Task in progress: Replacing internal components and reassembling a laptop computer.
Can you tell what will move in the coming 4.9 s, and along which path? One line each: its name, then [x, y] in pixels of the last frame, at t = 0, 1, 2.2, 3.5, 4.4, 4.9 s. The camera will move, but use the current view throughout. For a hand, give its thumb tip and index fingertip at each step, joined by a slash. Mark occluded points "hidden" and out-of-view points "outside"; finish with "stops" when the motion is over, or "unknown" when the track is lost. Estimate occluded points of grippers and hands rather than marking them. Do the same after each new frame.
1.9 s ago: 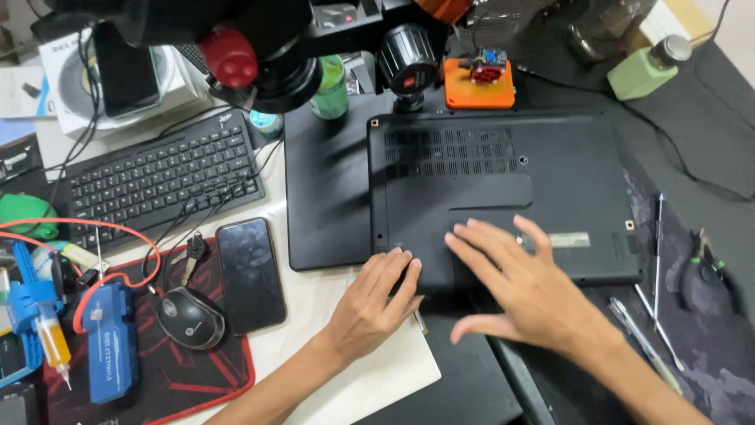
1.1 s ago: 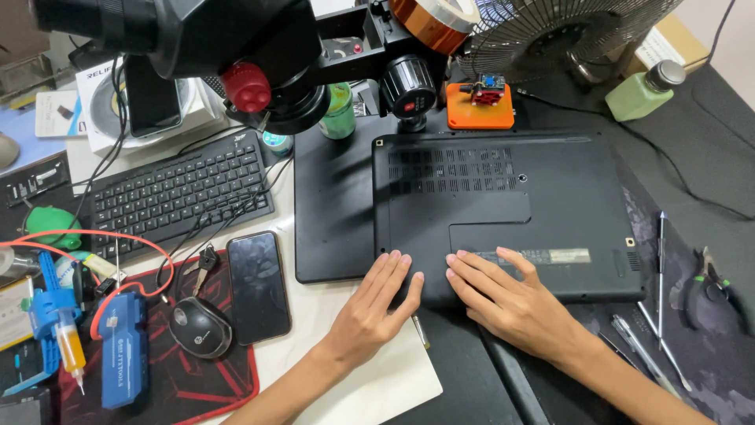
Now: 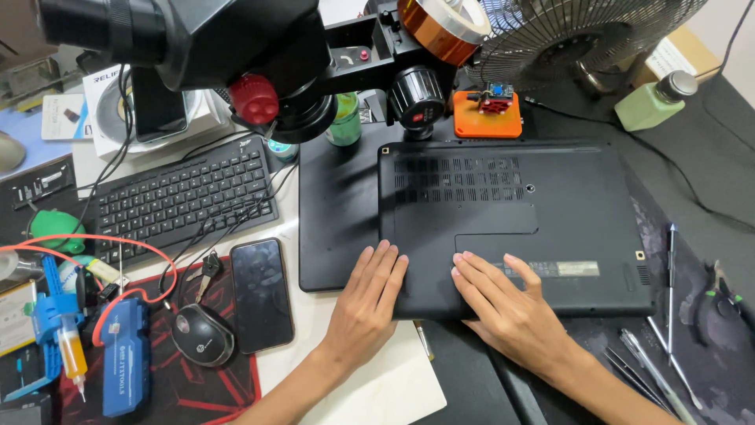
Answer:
left hand: [381, 297]/[399, 257] [459, 230]/[449, 197] [482, 232]/[494, 200] [513, 234]/[523, 210] [489, 237]/[513, 206] [486, 230]/[498, 198]
right hand: [471, 325]/[458, 274] [470, 316]/[470, 272] [476, 313]/[471, 270] [515, 321]/[532, 239] [525, 317]/[532, 239] [524, 270]/[523, 249]

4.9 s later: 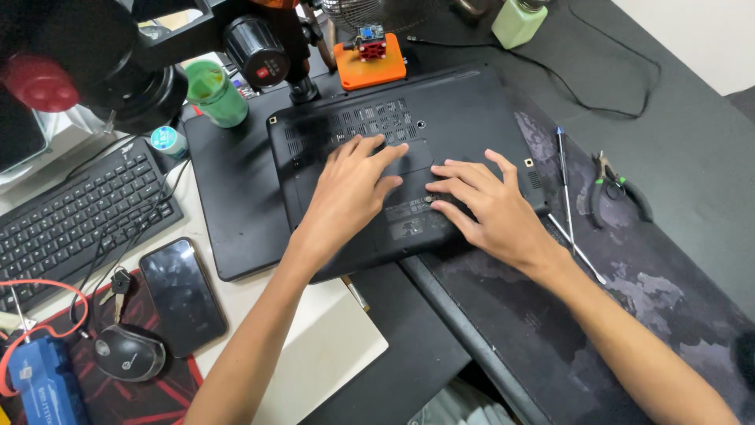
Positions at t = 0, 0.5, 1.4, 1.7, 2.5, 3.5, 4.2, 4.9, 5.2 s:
black Acer laptop: [403, 169] [403, 169] [403, 169] [403, 169] [375, 169] [373, 161] stops
black screwdriver with blue cap: [565, 179] [565, 179] [565, 179] [565, 179] [556, 170] [524, 112] [469, 110] [472, 89] [494, 68]
tiny screw: hidden [455, 194] [475, 199] hidden hidden hidden [401, 149] [389, 127] [375, 112]
small round silver magnet: [428, 199] [460, 194] [489, 197] hidden hidden hidden hidden hidden hidden
left hand: [396, 182]/[400, 148] [452, 202]/[452, 183] [471, 205]/[466, 198] [495, 187]/[488, 182] [537, 134]/[522, 118] [426, 200]/[416, 185] [399, 156]/[395, 154] [374, 128]/[376, 132] [355, 119]/[362, 124]
right hand: [438, 212]/[434, 192] [466, 201]/[470, 190] [488, 202]/[498, 191] [618, 129]/[624, 124] [563, 206]/[565, 208] [541, 92]/[561, 79] [471, 106]/[486, 88] [475, 86]/[492, 68] [522, 67]/[541, 46]

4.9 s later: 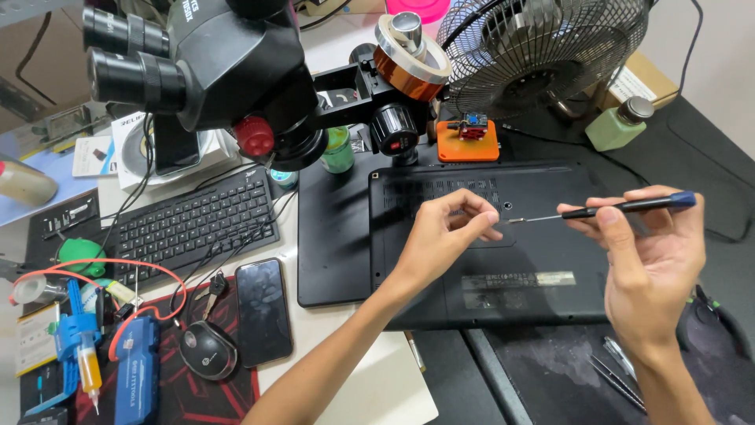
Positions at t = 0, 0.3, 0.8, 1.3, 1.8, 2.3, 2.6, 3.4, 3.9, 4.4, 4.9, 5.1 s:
black screwdriver with blue cap: [604, 210] [629, 195] [627, 195] [628, 197] [632, 199] [643, 194] [660, 188] [527, 201] [508, 195] [493, 204] [488, 205] [490, 212]
tiny screw: [511, 221] [497, 201] [493, 205] [494, 206] [498, 206] [505, 207] [509, 200] [476, 247] [462, 241] hidden hidden hidden
left hand: [493, 215]/[492, 218] [478, 204]/[481, 207] [481, 204]/[485, 209] [483, 205]/[487, 211] [487, 205]/[489, 211] [494, 202]/[494, 190] [487, 203]/[468, 170] [502, 359]/[462, 253] [498, 364]/[469, 254] [487, 348]/[472, 264] [480, 338]/[468, 263] [480, 335]/[467, 263]
right hand: [608, 208]/[631, 198] [661, 202]/[686, 188] [655, 200]/[678, 190] [659, 202]/[685, 191] [664, 202]/[686, 195] [675, 201]/[708, 185] [704, 202]/[721, 184] [530, 200]/[576, 170] [498, 200]/[545, 163] [500, 192]/[525, 168] [495, 190]/[526, 168] [490, 195]/[525, 178]

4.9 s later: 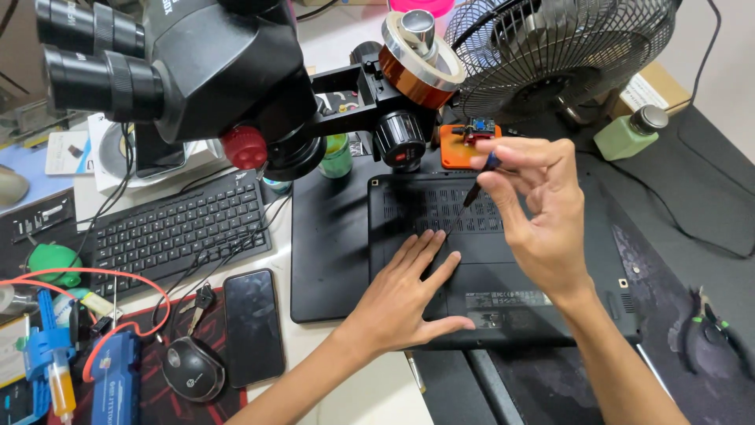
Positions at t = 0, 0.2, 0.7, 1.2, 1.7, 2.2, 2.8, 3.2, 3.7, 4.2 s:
black screwdriver with blue cap: [474, 192] [477, 200] [469, 197] [464, 197] [468, 196] [477, 185] [704, 173] [713, 276] [719, 285] [719, 285]
bunch of tweezers, pen-shaped tool and metal spudger: [652, 369] [652, 369] [652, 369] [652, 369] [652, 369] [652, 369] [652, 369] [652, 369] [652, 369] [685, 347]
left hand: [470, 327]/[453, 252] [469, 324]/[452, 252] [468, 319]/[453, 249] [467, 316]/[452, 250] [464, 305]/[452, 248] [462, 298]/[457, 247] [462, 280]/[461, 230] [465, 272]/[458, 229] stops
right hand: [481, 176]/[512, 152] [475, 182]/[510, 163] [475, 180]/[502, 164] [475, 183]/[495, 163] [475, 185]/[498, 164] [471, 193]/[501, 155] [681, 170]/[754, 124] [694, 265]/[708, 236] [723, 271]/[749, 246] [677, 364]/[703, 338]

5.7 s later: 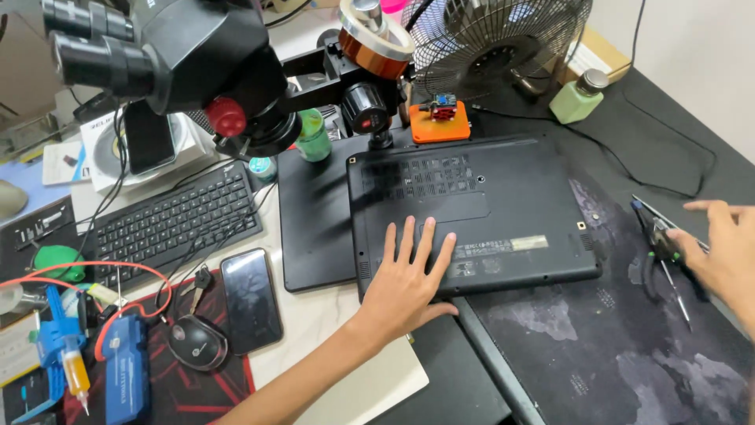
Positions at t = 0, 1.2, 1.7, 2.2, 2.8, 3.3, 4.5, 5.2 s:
black Acer laptop: [470, 217] [525, 287] [505, 254] [532, 295] outside outside outside outside
bunch of tweezers, pen-shaped tool and metal spudger: [672, 227] [719, 272] stops
left hand: [456, 312]/[449, 236] [450, 358]/[485, 297] [359, 228]/[342, 176] [374, 239]/[387, 215] [627, 357]/[642, 311] outside outside outside
right hand: [668, 236]/[695, 220] [634, 301]/[631, 262] [601, 277]/[597, 251] [642, 330]/[650, 301] unknown

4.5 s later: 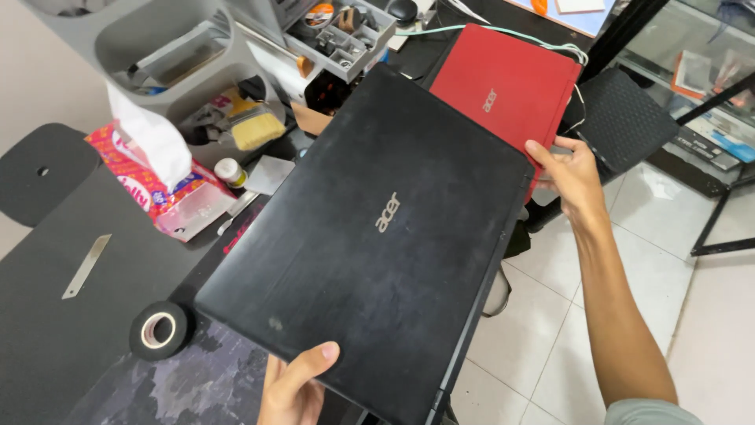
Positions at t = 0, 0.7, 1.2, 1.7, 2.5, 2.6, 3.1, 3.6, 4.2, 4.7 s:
black Acer laptop: [377, 236] [373, 238] [382, 242] [466, 144] [479, 137] [474, 142] hidden hidden hidden hidden
red Acer laptop with black underside: [507, 97] [506, 108] [558, 57] [614, 38] [567, 79] [558, 82] [504, 74] [164, 272] outside outside
left hand: [326, 350]/[307, 297] [322, 339]/[305, 297] [329, 343]/[311, 301] [439, 202]/[436, 187] [480, 174]/[475, 182] [480, 176]/[473, 182] [384, 187]/[394, 182] outside/[117, 363] outside outside
right hand: [531, 140]/[543, 136] [523, 156]/[524, 148] [600, 81]/[607, 66] [671, 70]/[668, 48] [602, 121]/[607, 94] [596, 123]/[600, 96] [561, 132]/[557, 91] [314, 259]/[279, 218] outside outside

